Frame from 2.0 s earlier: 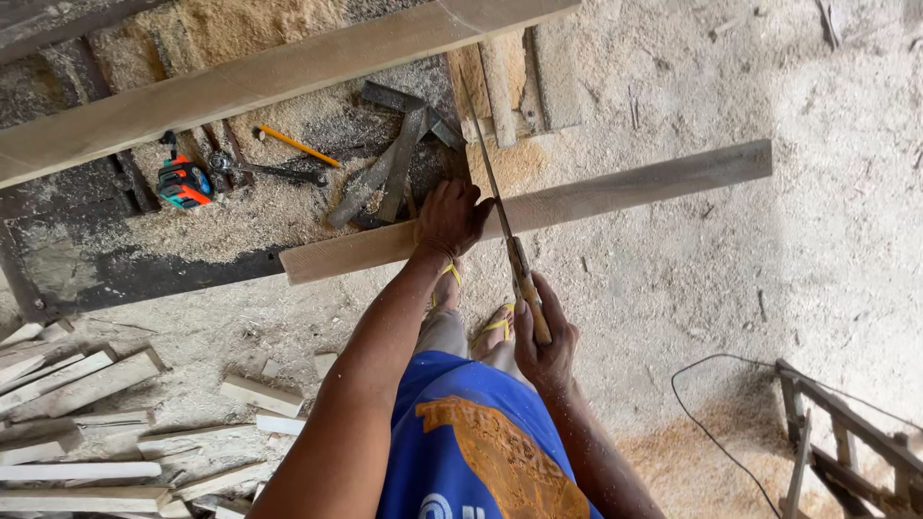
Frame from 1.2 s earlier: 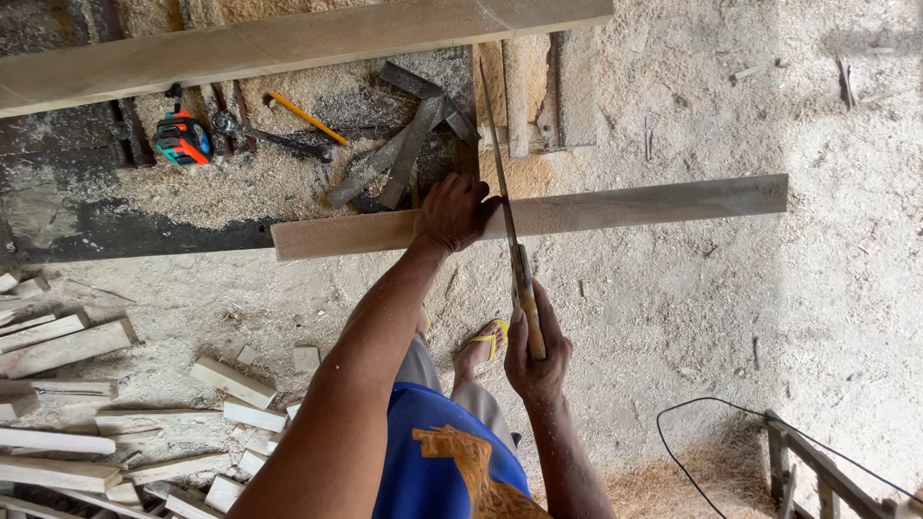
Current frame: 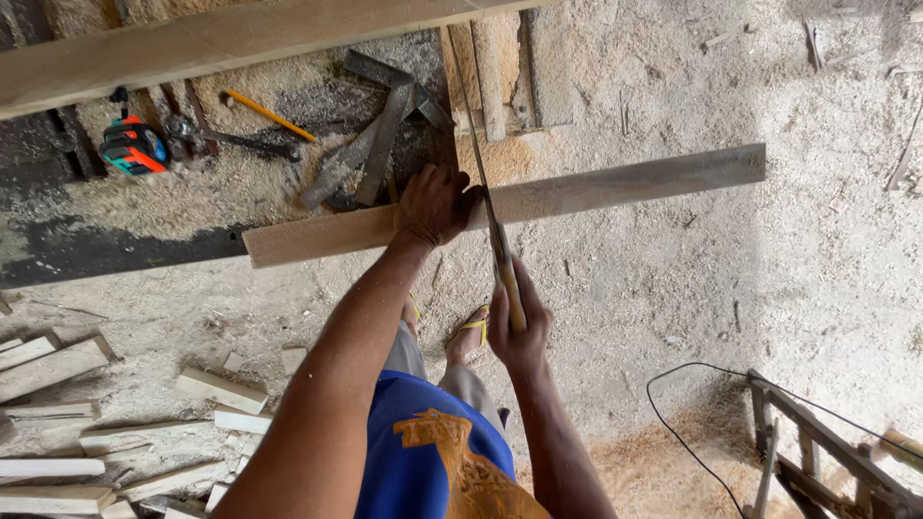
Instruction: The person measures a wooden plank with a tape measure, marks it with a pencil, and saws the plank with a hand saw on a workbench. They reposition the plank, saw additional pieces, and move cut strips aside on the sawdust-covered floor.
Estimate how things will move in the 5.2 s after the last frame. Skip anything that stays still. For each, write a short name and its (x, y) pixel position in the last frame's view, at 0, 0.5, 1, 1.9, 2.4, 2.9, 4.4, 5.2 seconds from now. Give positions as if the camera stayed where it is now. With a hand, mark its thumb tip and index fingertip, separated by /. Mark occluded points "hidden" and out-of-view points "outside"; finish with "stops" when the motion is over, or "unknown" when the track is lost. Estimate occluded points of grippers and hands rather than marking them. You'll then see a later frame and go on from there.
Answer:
hand saw with wooden handle: (489, 209) (485, 196) (487, 201) (488, 206) (499, 250) (507, 284) (497, 241) (513, 305)
right hand: (506, 298)/(518, 266) (501, 285)/(511, 255) (501, 285)/(514, 255) (506, 292)/(519, 262) (520, 343)/(533, 309) (528, 368)/(538, 334) (512, 320)/(525, 284) (531, 378)/(541, 340)

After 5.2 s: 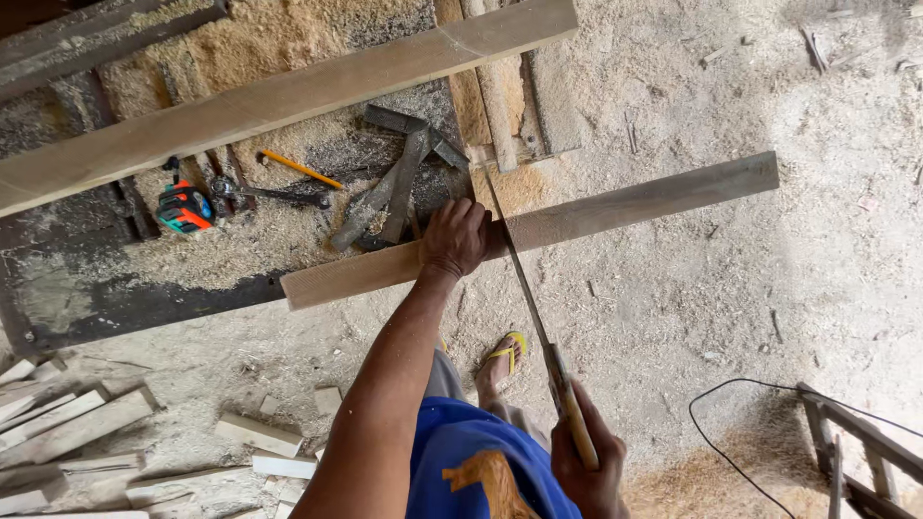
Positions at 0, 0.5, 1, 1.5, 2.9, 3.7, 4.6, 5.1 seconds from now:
hand saw with wooden handle: (539, 324) (532, 305) (519, 270) (503, 227) (490, 185) (522, 278) (534, 312) (523, 282)
right hand: (564, 398)/(570, 358) (561, 391)/(565, 354) (545, 347)/(547, 309) (521, 304)/(528, 267) (511, 281)/(515, 240) (544, 358)/(552, 315) (560, 401)/(555, 360) (551, 367)/(554, 327)

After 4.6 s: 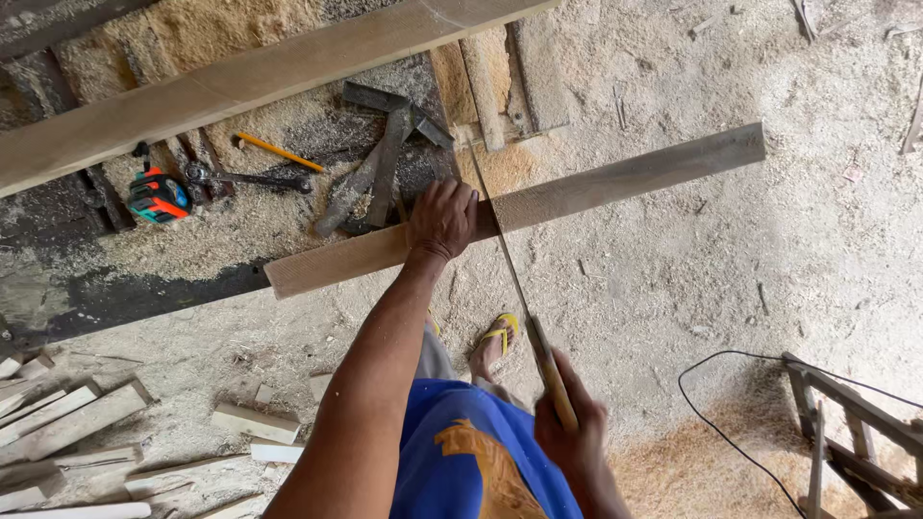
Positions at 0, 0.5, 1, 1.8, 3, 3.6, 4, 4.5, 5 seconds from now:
hand saw with wooden handle: (522, 296) (510, 265) (501, 236) (551, 370) (561, 283) (389, 74) (310, 121) (303, 477) outside
short wooden plank: (516, 211) (514, 206) (516, 207) (509, 207) (378, 240) (309, 251) (337, 373) (379, 506) (374, 453)
left hand: (474, 193)/(467, 200) (472, 189)/(463, 197) (467, 187)/(464, 194) (472, 190)/(464, 194) (411, 221)/(421, 196) (334, 231)/(304, 191) (359, 336)/(285, 344) (409, 471)/outside outside
right hand: (550, 382)/(543, 342) (540, 350)/(542, 310) (522, 319)/(528, 279) (596, 488)/(603, 446) (563, 368)/(585, 336) (457, 193)/(425, 140) (371, 242)/(347, 177) (423, 474)/(396, 466) outside

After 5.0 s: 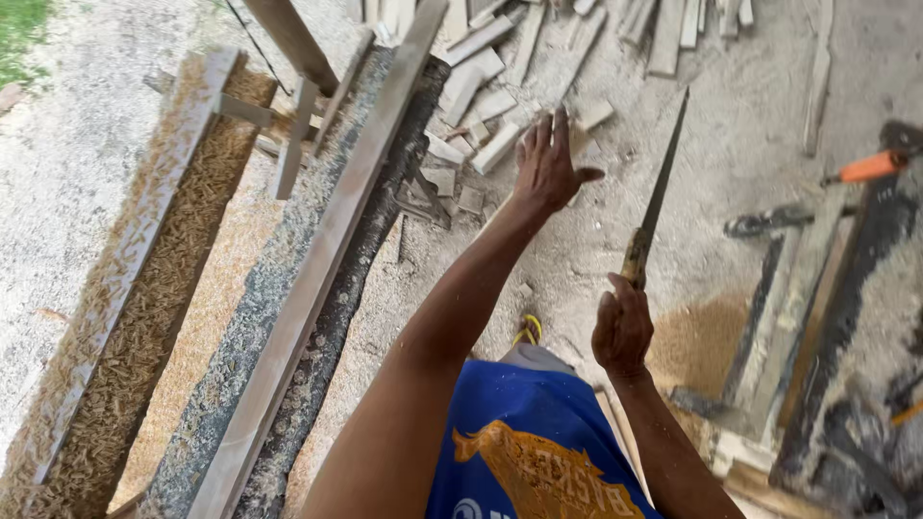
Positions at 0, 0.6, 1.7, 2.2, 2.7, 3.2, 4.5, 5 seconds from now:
hand saw with wooden handle: (655, 205) (461, 123) outside outside outside outside outside outside
short wooden plank: (547, 219) (514, 198) stops
long pale wooden plank: (317, 259) (317, 259) (317, 259) (356, 190) (375, 175) (383, 152) (389, 140) (388, 148)
left hand: (606, 177)/(556, 106) (371, 254)/(313, 246) (456, 116)/(414, 93) (461, 47)/(411, 28) (443, 40)/(423, 27) outside/(436, 31) outside/(437, 26) outside/(440, 28)
right hand: (611, 295)/(609, 277) (467, 202)/(459, 206) (537, 15)/outside outside outside outside outside outside

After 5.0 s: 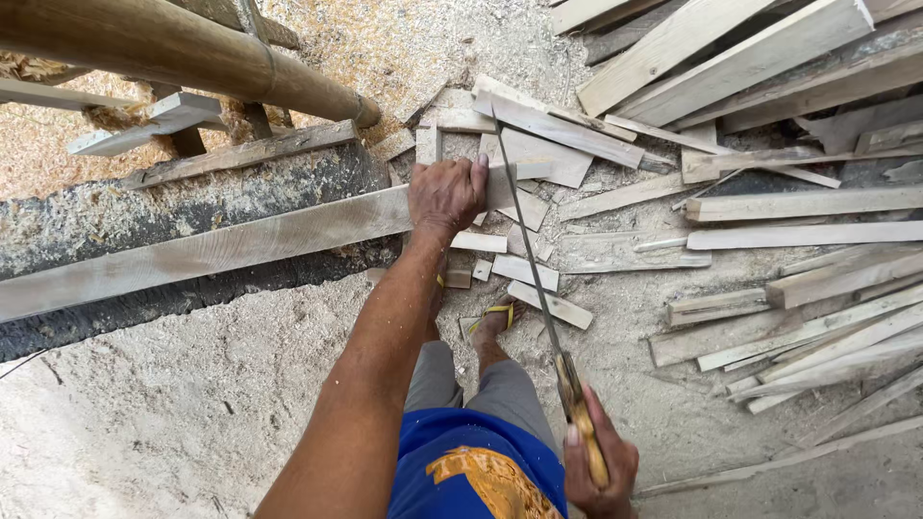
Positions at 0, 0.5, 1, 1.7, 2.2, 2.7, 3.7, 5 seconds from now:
hand saw with wooden handle: (542, 300) (543, 298) (543, 308) (508, 164) (509, 165) (510, 173) (511, 177) (505, 169)
right hand: (577, 414)/(585, 376) (577, 416)/(589, 379) (575, 422)/(585, 381) (518, 240)/(529, 206) (526, 247)/(537, 212) (526, 259)/(542, 222) (532, 280)/(545, 238) (520, 285)/(538, 239)

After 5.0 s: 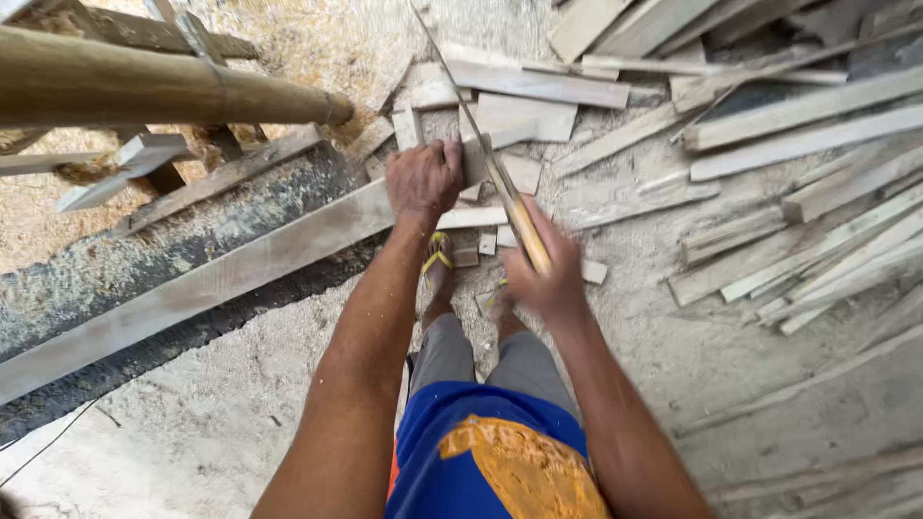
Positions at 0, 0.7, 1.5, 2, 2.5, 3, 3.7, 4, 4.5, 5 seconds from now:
hand saw with wooden handle: (479, 141) (544, 288) (459, 97) (463, 108) (475, 134) (486, 166) (485, 158) (528, 253) (539, 276) (549, 299)
right hand: (517, 256)/(527, 207) (582, 398)/(591, 342) (482, 175)/(486, 145) (485, 177)/(481, 149) (508, 220)/(510, 169) (515, 260)/(525, 208) (499, 211)/(505, 166) (562, 346)/(573, 296) (589, 388)/(596, 335) (601, 427)/(609, 370)

